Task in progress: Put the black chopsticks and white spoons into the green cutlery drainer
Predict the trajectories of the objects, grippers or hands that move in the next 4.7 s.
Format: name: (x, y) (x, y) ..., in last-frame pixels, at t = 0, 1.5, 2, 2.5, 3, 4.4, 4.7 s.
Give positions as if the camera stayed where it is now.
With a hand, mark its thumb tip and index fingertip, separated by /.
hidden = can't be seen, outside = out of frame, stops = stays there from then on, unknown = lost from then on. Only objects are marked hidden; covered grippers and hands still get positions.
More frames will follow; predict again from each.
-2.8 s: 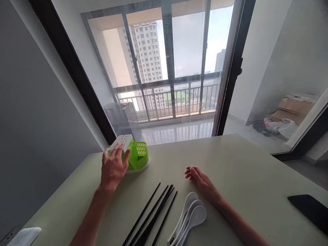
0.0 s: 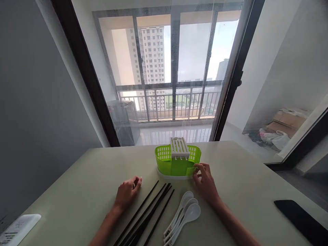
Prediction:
pair of black chopsticks: (139, 213) (139, 213) (139, 213) (147, 195) (132, 189) (130, 170) (136, 177)
left hand: (142, 179)/(140, 187) (143, 180)/(141, 187) (153, 197)/(144, 198) (148, 198)/(145, 195) (136, 188)/(136, 188) (132, 176)/(129, 173) (130, 170)/(130, 171)
right hand: (195, 173)/(193, 167) (199, 171)/(197, 170) (199, 171)/(197, 170) (199, 171)/(197, 171) (198, 171)/(196, 171) (199, 171)/(197, 171) (200, 173)/(199, 176)

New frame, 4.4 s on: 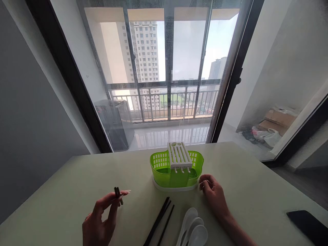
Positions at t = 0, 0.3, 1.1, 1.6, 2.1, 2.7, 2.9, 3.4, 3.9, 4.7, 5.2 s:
pair of black chopsticks: (117, 193) (126, 201) (151, 207) (147, 203) (147, 203) (147, 203) (146, 203) (148, 198) (151, 193) (160, 152) (166, 150)
left hand: (121, 199)/(118, 193) (119, 190)/(120, 189) (140, 199)/(142, 196) (137, 198)/(141, 195) (139, 199)/(141, 196) (139, 198)/(141, 195) (139, 198)/(141, 195) (141, 196)/(142, 197) (129, 191)/(129, 190) (161, 139)/(157, 138) (174, 136)/(168, 135)
right hand: (202, 181)/(200, 181) (204, 185)/(203, 188) (182, 214)/(179, 210) (180, 211)/(179, 209) (179, 211)/(179, 211) (178, 216)/(176, 204) (177, 213)/(176, 203) (179, 202)/(179, 202) (183, 198)/(182, 198) (189, 189)/(186, 192) (189, 186)/(188, 195)

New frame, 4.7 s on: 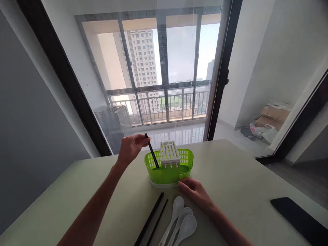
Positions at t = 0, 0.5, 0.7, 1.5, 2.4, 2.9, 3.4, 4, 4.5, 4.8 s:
pair of black chopsticks: (152, 152) (159, 150) stops
pair of black chopsticks: (149, 221) (149, 221) (149, 221) (149, 221) (149, 219) (148, 220) (146, 222) (143, 223) (137, 220) (144, 209)
left hand: (152, 140)/(150, 139) (164, 137)/(161, 137) (162, 138)/(160, 138) (148, 217)/(144, 219) (141, 227)/(144, 233) (136, 226)/(144, 231) unknown
right hand: (180, 184)/(178, 188) (180, 181)/(179, 189) (180, 181)/(180, 189) (184, 177)/(187, 189) stops

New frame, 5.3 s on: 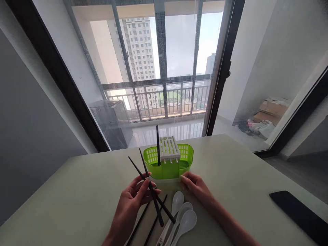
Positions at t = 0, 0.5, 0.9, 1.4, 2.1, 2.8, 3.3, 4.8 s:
pair of black chopsticks: (152, 190) (148, 188) (147, 190) (146, 191) (148, 188) (148, 186) (141, 181) (156, 145)
left hand: (150, 180)/(150, 176) (152, 185)/(149, 184) (150, 188)/(146, 189) (153, 189)/(155, 186) (148, 187)/(150, 183) (144, 186)/(144, 184) (132, 181)/(129, 179) (159, 142)/(156, 142)
right hand: (181, 176)/(183, 186) (180, 182)/(175, 186) (178, 187)/(173, 187) (175, 188)/(178, 193) (177, 186)/(178, 188) (177, 186)/(177, 187) (176, 188)/(175, 186) (182, 177)/(179, 181)

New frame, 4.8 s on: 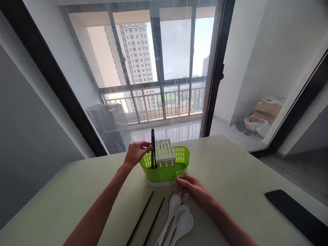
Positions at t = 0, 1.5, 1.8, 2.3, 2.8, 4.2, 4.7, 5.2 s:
pair of black chopsticks: (147, 220) (141, 221) (138, 222) (143, 212) (142, 192) (147, 188) (147, 183) (118, 144)
left hand: (155, 146)/(153, 145) (136, 233)/(134, 233) (133, 231)/(133, 236) (142, 216)/(144, 220) (144, 192)/(141, 189) (151, 189)/(150, 189) (132, 181)/(132, 180) (111, 139)/(109, 140)
right hand: (179, 180)/(176, 184) (179, 179)/(178, 184) (179, 179)/(178, 185) (179, 179)/(178, 185) (175, 190)/(175, 192) (174, 192)/(175, 194) (177, 187)/(175, 188) (179, 185)/(178, 189)

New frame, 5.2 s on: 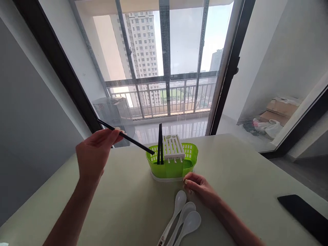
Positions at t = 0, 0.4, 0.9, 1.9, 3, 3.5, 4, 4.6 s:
pair of black chopsticks: (126, 137) (153, 145) (155, 143) (157, 145) stops
white spoon: (187, 228) (187, 228) (187, 228) (187, 228) (188, 236) (168, 187) (157, 155) (157, 165)
left hand: (119, 131)/(116, 132) (155, 138)/(154, 137) (161, 137)/(157, 136) (138, 170)/(139, 174) (140, 175)/(142, 180) stops
right hand: (186, 182)/(184, 185) (186, 179)/(184, 184) (185, 179)/(183, 185) (187, 183)/(186, 187) (196, 218)/(201, 229) (191, 177)/(192, 179) (162, 155)/(163, 158) (163, 164)/(160, 167)

